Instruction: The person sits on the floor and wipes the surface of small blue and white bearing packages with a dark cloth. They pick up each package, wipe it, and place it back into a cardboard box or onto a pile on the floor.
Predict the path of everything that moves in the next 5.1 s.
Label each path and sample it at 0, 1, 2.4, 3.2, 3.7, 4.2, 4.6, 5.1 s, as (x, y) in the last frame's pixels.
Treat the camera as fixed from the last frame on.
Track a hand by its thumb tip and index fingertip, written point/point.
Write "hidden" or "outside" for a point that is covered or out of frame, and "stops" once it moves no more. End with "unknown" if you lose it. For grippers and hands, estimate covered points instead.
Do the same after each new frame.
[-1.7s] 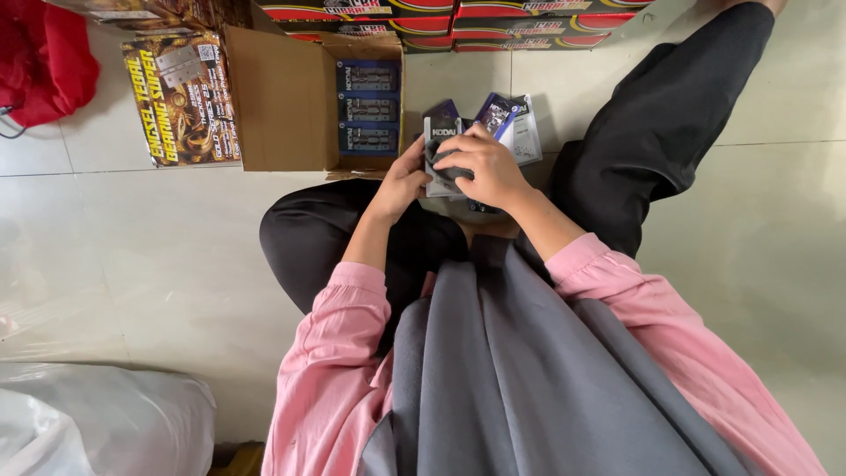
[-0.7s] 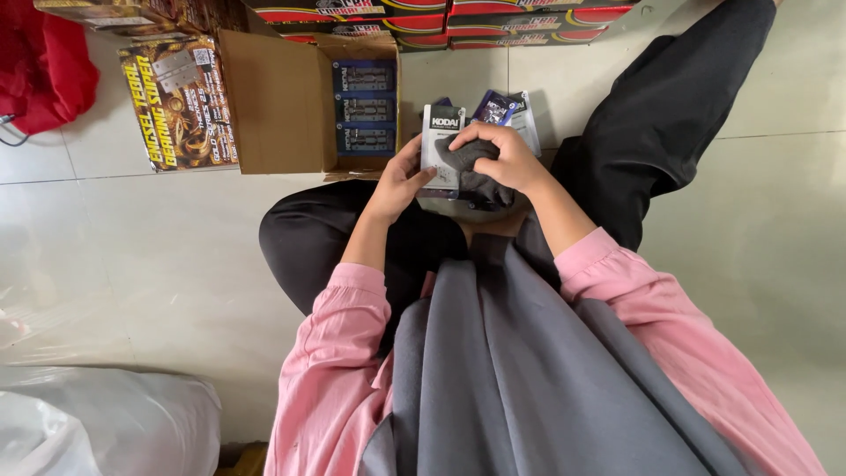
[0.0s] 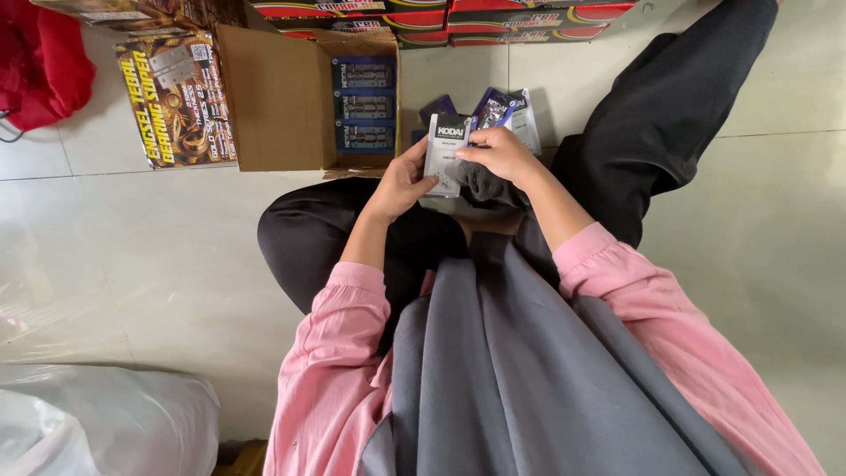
blue and white KODAI package: (446, 155) (442, 167) (444, 182) (433, 161) (426, 150) (423, 149) (425, 151) (414, 138)
dark grey cloth: (488, 182) (479, 182) (466, 153) (474, 152) (470, 156) (459, 168) (459, 163) (467, 171)
left hand: (441, 180)/(438, 130) (421, 153)/(443, 139) (450, 187)/(461, 163) (433, 165)/(443, 142) (426, 154)/(425, 127) (424, 152)/(422, 126) (427, 158)/(425, 129) (411, 148)/(408, 122)
right hand: (451, 154)/(453, 148) (450, 145)/(445, 118) (462, 151)/(443, 150) (470, 146)/(459, 142) (468, 157)/(452, 156) (457, 167)/(438, 166) (458, 158)/(439, 160) (461, 180)/(446, 175)

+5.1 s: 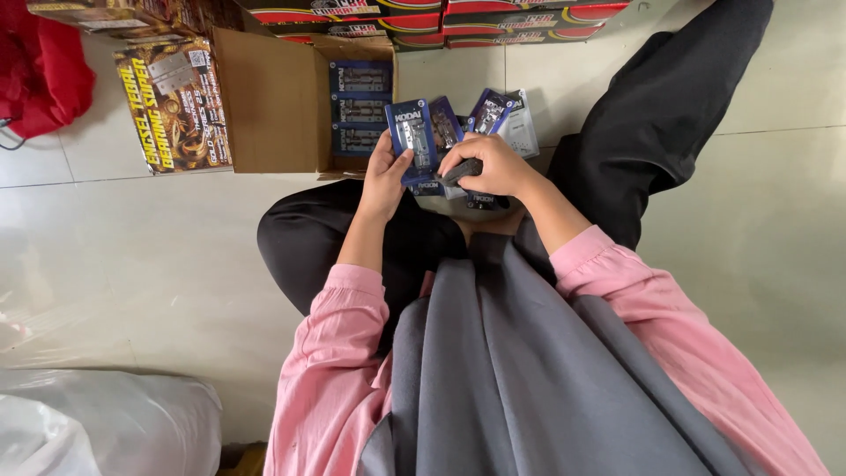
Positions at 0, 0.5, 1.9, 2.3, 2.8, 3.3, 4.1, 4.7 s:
blue and white KODAI package: (412, 140) (408, 142) (441, 167) (444, 149) (445, 148) (445, 151) (438, 155) (436, 152)
dark grey cloth: (465, 172) (443, 186) (446, 180) (448, 186) (446, 187) (447, 183) (475, 157) (480, 152)
left hand: (410, 150)/(407, 124) (403, 149)/(401, 133) (442, 204)/(443, 139) (439, 205)/(441, 139) (436, 202)/(442, 139) (434, 199)/(445, 140) (429, 190)/(435, 131) (430, 189)/(431, 129)
right hand: (459, 181)/(444, 177) (439, 190)/(420, 185) (441, 178)/(430, 169) (441, 189)/(428, 183) (440, 189)/(429, 181) (443, 186)/(428, 177) (474, 133)/(458, 129) (475, 127)/(473, 113)

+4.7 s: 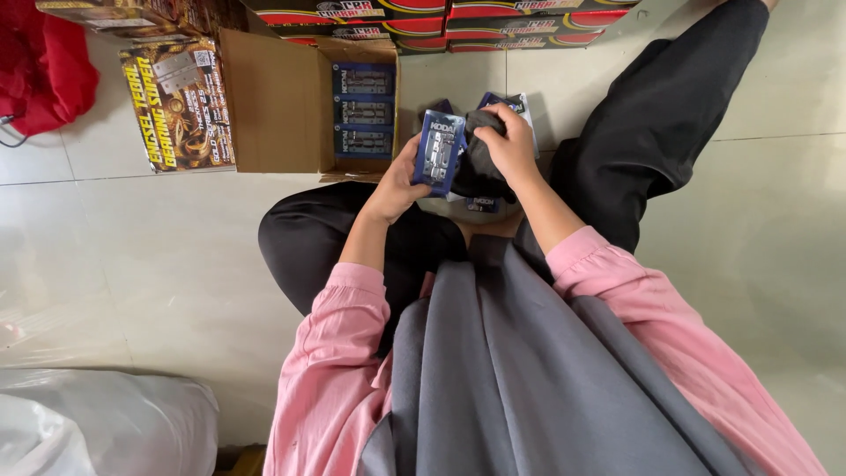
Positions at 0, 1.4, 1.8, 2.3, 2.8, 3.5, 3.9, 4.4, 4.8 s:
blue and white KODAI package: (439, 153) (423, 185) (416, 171) (437, 164) (433, 160) (430, 157) (421, 161) (352, 139) (341, 147)
dark grey cloth: (482, 153) (449, 172) (458, 164) (457, 154) (455, 167) (459, 179) (492, 156) (396, 180) (402, 173)
left hand: (432, 189)/(434, 130) (414, 149)/(449, 157) (404, 163)/(437, 158) (430, 152)/(434, 135) (420, 145)/(429, 129) (422, 149)/(418, 126) (428, 175)/(410, 110) (330, 133)/(307, 112) (301, 144)/(298, 135)
right hand: (477, 129)/(476, 116) (430, 170)/(427, 164) (441, 157)/(437, 153) (449, 149)/(444, 143) (448, 166)/(438, 161) (457, 175)/(445, 173) (489, 121)/(487, 115) (380, 156)/(372, 147) (380, 144)/(375, 136)

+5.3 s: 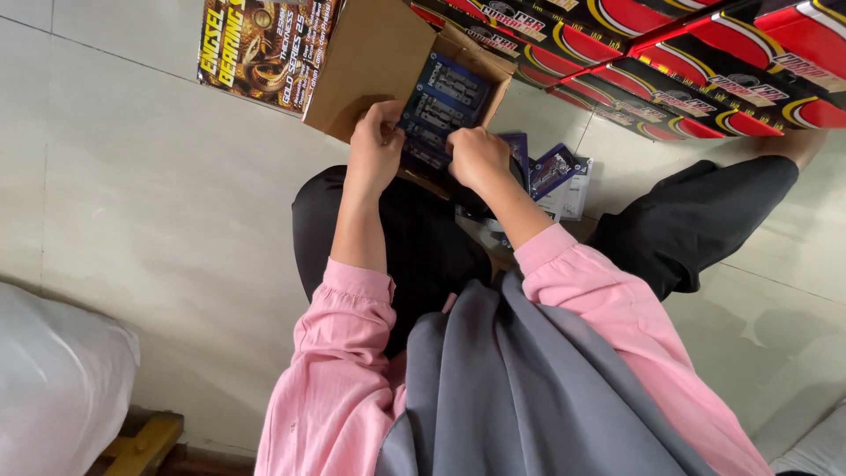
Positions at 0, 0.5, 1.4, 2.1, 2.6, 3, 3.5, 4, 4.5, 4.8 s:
dark grey cloth: (476, 192) (493, 164) (557, 234) (549, 215) (559, 213) (612, 200) (614, 198) (582, 196) (547, 180) (543, 183)
blue and white KODAI package: (514, 151) (514, 151) (514, 151) (514, 151) (514, 151) (514, 151) (511, 148) (504, 168) stops
left hand: (397, 127)/(397, 104) (400, 137)/(408, 110) (429, 155)/(418, 141) (560, 216)/(516, 179) (534, 191)/(528, 176) (514, 185)/(510, 171) (516, 162)/(486, 122) (497, 167)/(478, 146) (494, 162)/(492, 167) (491, 161)/(491, 163)
right hand: (460, 162)/(452, 162) (448, 152)/(448, 157) (613, 182)/(575, 175) (547, 186)/(551, 181) (561, 227)/(566, 213) (667, 172)/(640, 172) (657, 167)/(623, 165) (573, 190)/(589, 152) (551, 180)/(538, 163) (547, 187)/(532, 169)

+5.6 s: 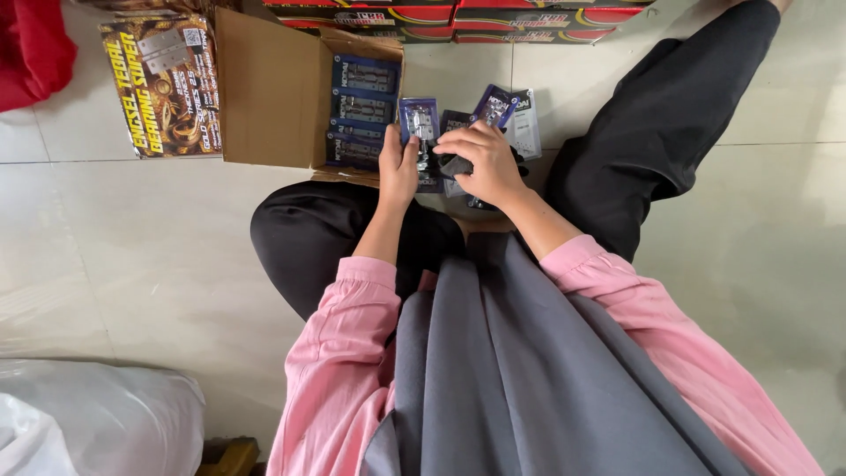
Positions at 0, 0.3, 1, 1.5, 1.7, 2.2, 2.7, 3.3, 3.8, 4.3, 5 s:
dark grey cloth: (457, 164) (467, 140) (498, 124) (493, 136) (491, 136) (491, 135) (482, 131) (458, 169) (472, 145) (453, 159) (473, 137)
blue and white KODAI package: (420, 143) (437, 146) (443, 141) (452, 165) (451, 168) (451, 161) (443, 140) (428, 137) (433, 133) (439, 119) (446, 114)
left hand: (408, 139)/(413, 140) (424, 142)/(426, 143) (426, 143)/(427, 147) (437, 157)/(448, 156) (438, 159)/(449, 158) (434, 154)/(448, 152) (433, 145)/(430, 135) (423, 150)/(399, 101) (422, 141)/(383, 110) (416, 139)/(402, 127) (429, 141)/(412, 142)
right hand: (462, 160)/(438, 153) (472, 144)/(451, 130) (505, 121)/(488, 104) (507, 133)/(473, 137) (503, 136)/(473, 140) (506, 136)/(475, 138) (497, 130)/(463, 129) (467, 169)/(436, 158) (481, 148)/(456, 133) (458, 157)/(435, 147) (483, 142)/(459, 134)

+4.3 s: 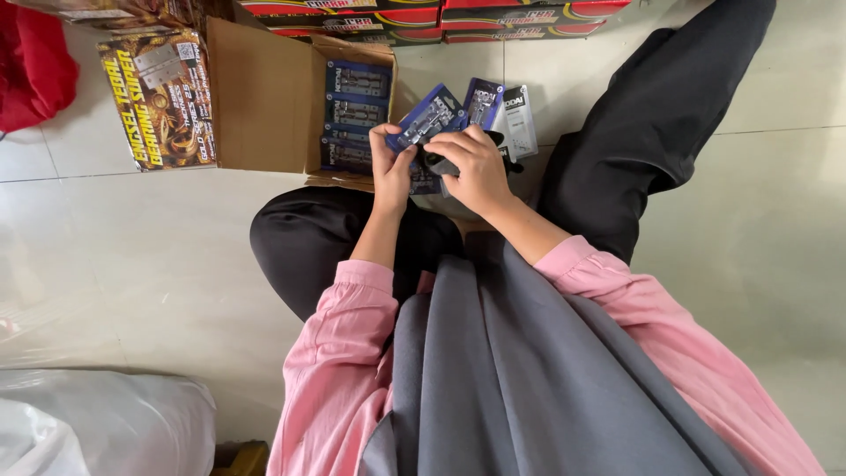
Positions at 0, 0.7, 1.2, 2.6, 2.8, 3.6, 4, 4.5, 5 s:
dark grey cloth: (447, 161) (466, 138) (481, 127) (490, 121) (491, 120) (484, 121) (452, 157) (438, 179) (463, 157)
blue and white KODAI package: (427, 123) (432, 118) (434, 119) (443, 144) (443, 138) (421, 122) (418, 137) (394, 125) (388, 127)
left hand: (410, 143)/(396, 131) (423, 144)/(406, 146) (422, 144)/(408, 144) (429, 160)/(416, 156) (428, 158)/(415, 153) (408, 146)/(388, 138) (419, 157)/(417, 125) (382, 131)/(387, 129) (384, 136)/(383, 134)
right hand: (452, 159)/(428, 150) (477, 142)/(452, 136) (493, 128)/(467, 115) (499, 117)/(467, 112) (500, 121)/(470, 115) (498, 117)/(471, 109) (465, 144)/(437, 152) (448, 168)/(425, 180) (448, 152)/(427, 158)

